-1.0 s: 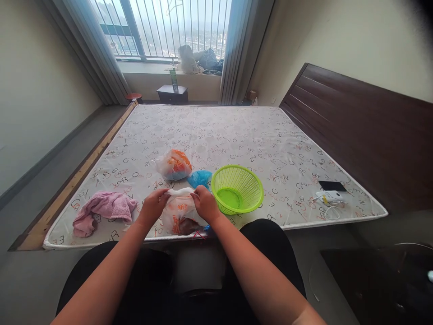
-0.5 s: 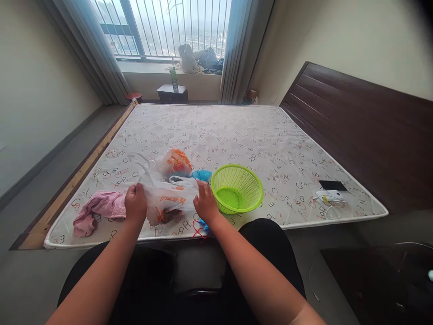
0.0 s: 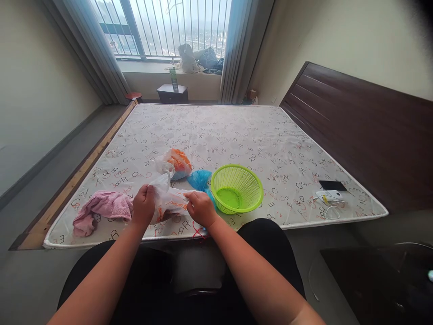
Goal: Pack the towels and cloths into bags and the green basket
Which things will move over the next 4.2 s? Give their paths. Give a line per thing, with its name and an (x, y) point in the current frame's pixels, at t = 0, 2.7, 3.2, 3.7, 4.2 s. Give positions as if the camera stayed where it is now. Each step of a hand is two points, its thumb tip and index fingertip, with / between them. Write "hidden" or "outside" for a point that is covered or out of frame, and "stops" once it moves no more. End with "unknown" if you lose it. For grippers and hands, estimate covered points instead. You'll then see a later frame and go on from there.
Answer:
white plastic bag with orange print: (168, 199) (189, 215) (188, 213) (138, 202) (138, 171)
black plastic bag: hidden hidden hidden (189, 218) (189, 206)
left hand: (152, 186)/(153, 195) (168, 193)/(165, 190) (174, 203)/(168, 195) (117, 188)/(118, 173) (155, 185)/(150, 176)

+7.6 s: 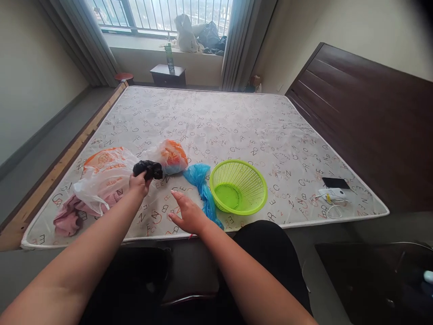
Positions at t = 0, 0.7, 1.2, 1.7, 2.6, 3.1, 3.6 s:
black plastic bag: (147, 171) (151, 175) stops
blue drawstring plastic bag: (203, 188) (203, 188) (203, 188) (204, 187) (181, 207) (184, 201) (188, 201)
right hand: (170, 216)/(170, 191) (166, 221)/(168, 199) (171, 227)/(170, 217) (206, 220)/(205, 214) (181, 200)/(181, 187) (186, 197)/(185, 194) (188, 203)/(187, 192)

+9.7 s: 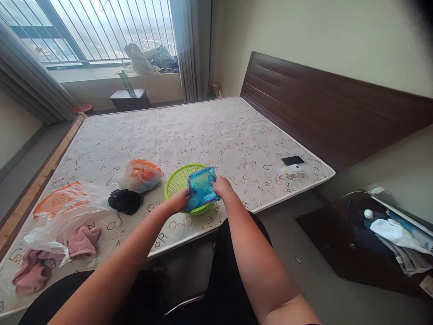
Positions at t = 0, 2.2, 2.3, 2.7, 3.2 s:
blue drawstring plastic bag: (202, 188) (163, 218) (164, 217) (164, 216) (163, 226)
green plastic basket: (189, 187) (162, 201) (163, 201) (162, 202) (162, 213)
right hand: (207, 180)/(211, 184) (196, 195)/(194, 194) (197, 191)/(195, 188) (186, 191)/(187, 183) (183, 193)/(185, 192)

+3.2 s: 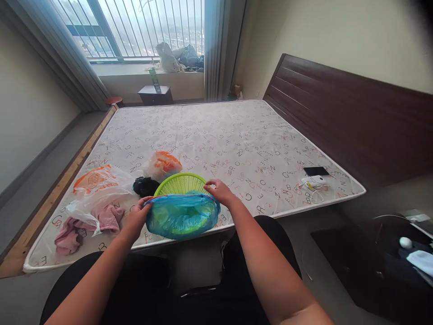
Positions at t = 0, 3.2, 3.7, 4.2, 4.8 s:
blue drawstring plastic bag: (183, 216) (185, 215) (186, 220) (184, 208) (178, 203)
green plastic basket: (183, 203) (185, 220) (186, 224) (184, 211) (176, 204)
right hand: (204, 187)/(205, 187) (205, 185)/(207, 189) (202, 189)/(204, 194) (200, 187)/(204, 190) (199, 194)/(197, 194)

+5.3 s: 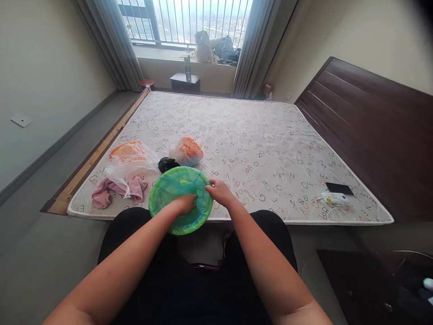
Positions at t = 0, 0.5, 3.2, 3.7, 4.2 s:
blue drawstring plastic bag: (181, 197) (184, 190) (223, 175) (222, 176) (219, 177)
green plastic basket: (181, 200) (184, 193) (223, 178) (222, 179) (219, 180)
left hand: (196, 204)/(196, 200) (198, 198)/(199, 191) (208, 192)/(208, 189) (206, 191)/(207, 189) (207, 196)/(205, 189)

